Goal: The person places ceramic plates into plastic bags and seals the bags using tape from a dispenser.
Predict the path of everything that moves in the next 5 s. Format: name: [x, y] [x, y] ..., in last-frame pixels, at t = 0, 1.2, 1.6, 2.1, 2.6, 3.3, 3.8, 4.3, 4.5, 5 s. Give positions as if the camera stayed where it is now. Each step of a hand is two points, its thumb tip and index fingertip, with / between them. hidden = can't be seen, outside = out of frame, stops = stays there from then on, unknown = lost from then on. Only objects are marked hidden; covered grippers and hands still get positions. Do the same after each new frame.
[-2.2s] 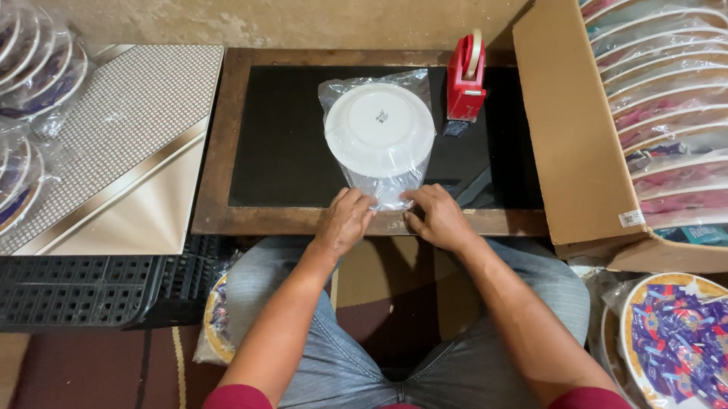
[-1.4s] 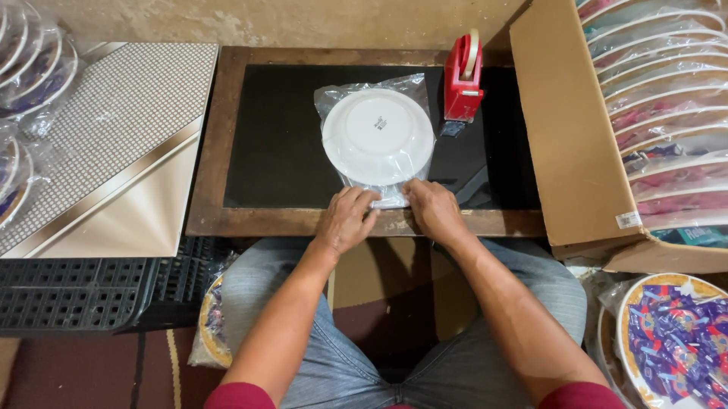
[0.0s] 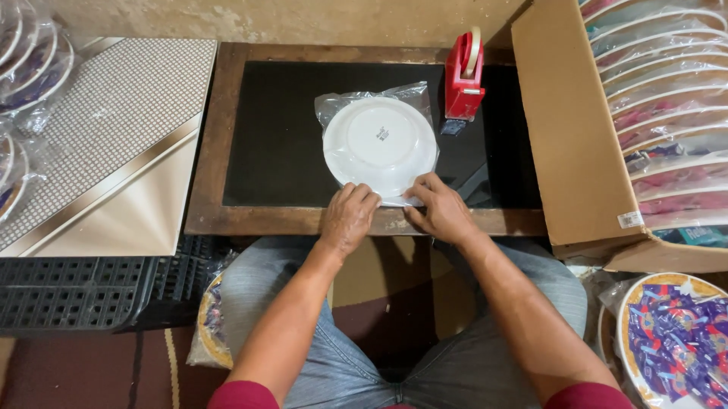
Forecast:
left hand: [379, 203]/[375, 205] [383, 197]/[375, 197] [380, 192]/[372, 196] [378, 193]/[375, 187] [390, 195]/[382, 172] stops
right hand: [408, 212]/[410, 197] [405, 190]/[411, 194] [406, 195]/[410, 192] [406, 192]/[413, 188] [408, 190]/[413, 189] [447, 94]/[482, 85] [473, 77]/[471, 86] [475, 82]/[475, 91] [478, 81]/[482, 91] [471, 97]/[470, 99]

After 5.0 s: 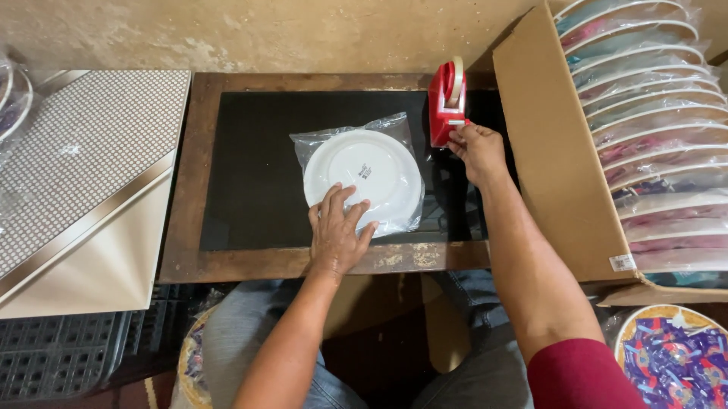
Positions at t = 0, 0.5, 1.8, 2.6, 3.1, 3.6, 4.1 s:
left hand: [376, 224]/[368, 207] [377, 223]/[368, 206] [375, 225]/[367, 207] [379, 227]/[368, 207] [378, 227]/[368, 208] [377, 227]/[367, 207] [363, 239]/[364, 200]
right hand: [459, 127]/[458, 128] [465, 130]/[466, 136] [394, 220]/[387, 221] [393, 226]/[394, 217] [390, 224]/[404, 211] [386, 211]/[402, 211] [395, 213]/[409, 203]

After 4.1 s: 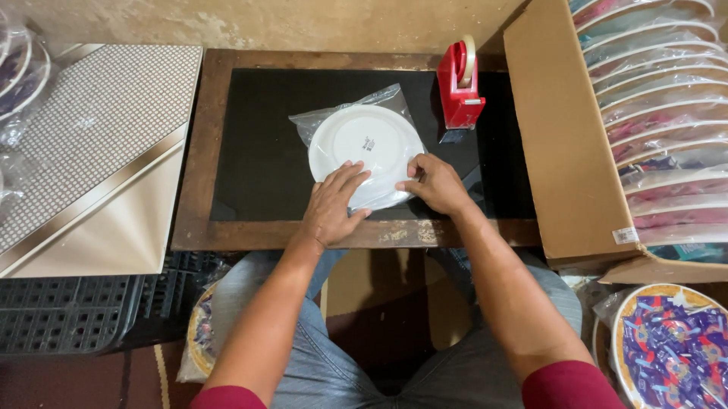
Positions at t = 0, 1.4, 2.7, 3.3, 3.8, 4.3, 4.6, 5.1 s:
left hand: [369, 213]/[370, 174] [370, 198]/[366, 182] [371, 195]/[365, 181] [372, 195]/[365, 181] [367, 199]/[365, 184] [363, 196]/[364, 185] [369, 204]/[362, 183] [372, 204]/[362, 184]
right hand: [399, 188]/[413, 178] [467, 104]/[467, 106] [472, 106]/[474, 108] [468, 126]/[470, 128] [393, 190]/[383, 190] [381, 200]/[371, 196] [381, 204]/[371, 195] [381, 214]/[365, 203]

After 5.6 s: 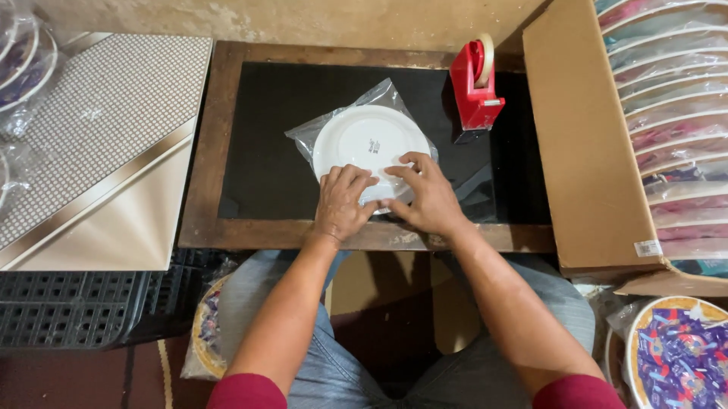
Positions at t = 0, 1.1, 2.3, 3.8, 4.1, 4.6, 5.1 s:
left hand: [382, 203]/[378, 182] [382, 204]/[378, 175] [336, 170]/[347, 150] [365, 196]/[358, 198] [369, 198]/[359, 203] [367, 199]/[361, 199] [375, 192]/[363, 196]
right hand: [388, 204]/[389, 173] [376, 182]/[388, 180] [409, 162]/[409, 136] [389, 195]/[394, 198] [391, 197]/[396, 193] [390, 188]/[398, 194] [386, 189]/[400, 197]

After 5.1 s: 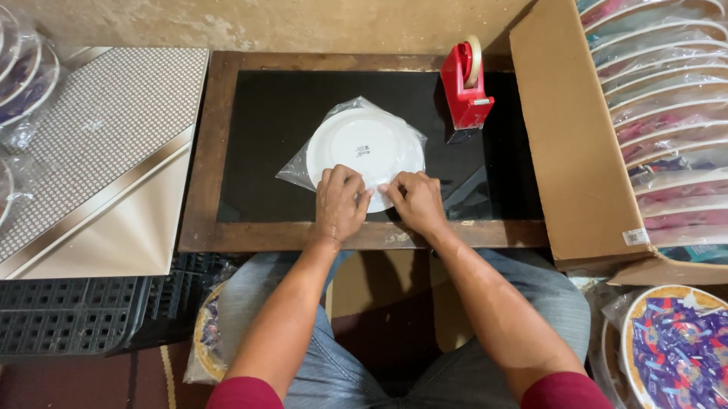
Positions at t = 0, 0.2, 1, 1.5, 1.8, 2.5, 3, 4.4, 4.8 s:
left hand: [372, 192]/[360, 196] [374, 192]/[367, 186] [374, 189]/[357, 183] stops
right hand: [383, 188]/[397, 196] [381, 187]/[398, 196] [381, 185]/[396, 195] [382, 187]/[396, 195] [389, 175]/[398, 183] [477, 85]/[477, 94] [486, 99]/[490, 101] [390, 193]/[381, 188] [398, 193]/[387, 186]

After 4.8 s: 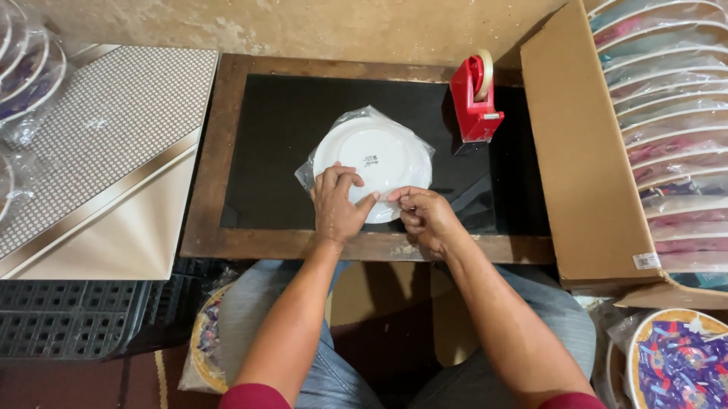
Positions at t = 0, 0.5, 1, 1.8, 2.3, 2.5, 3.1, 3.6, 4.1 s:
left hand: [378, 197]/[362, 189] [376, 194]/[362, 188] [383, 200]/[368, 178] [385, 200]/[368, 178] [375, 200]/[389, 182] [369, 205]/[396, 185] [360, 233]/[361, 225] [365, 219]/[362, 216] [380, 216]/[372, 216]
right hand: [405, 202]/[393, 195] [401, 206]/[386, 193] [399, 204]/[386, 191] [385, 184]/[401, 173] [398, 163]/[410, 156] [398, 158]/[409, 157] [405, 238]/[403, 222] [389, 217]/[399, 223] [391, 211]/[401, 220]

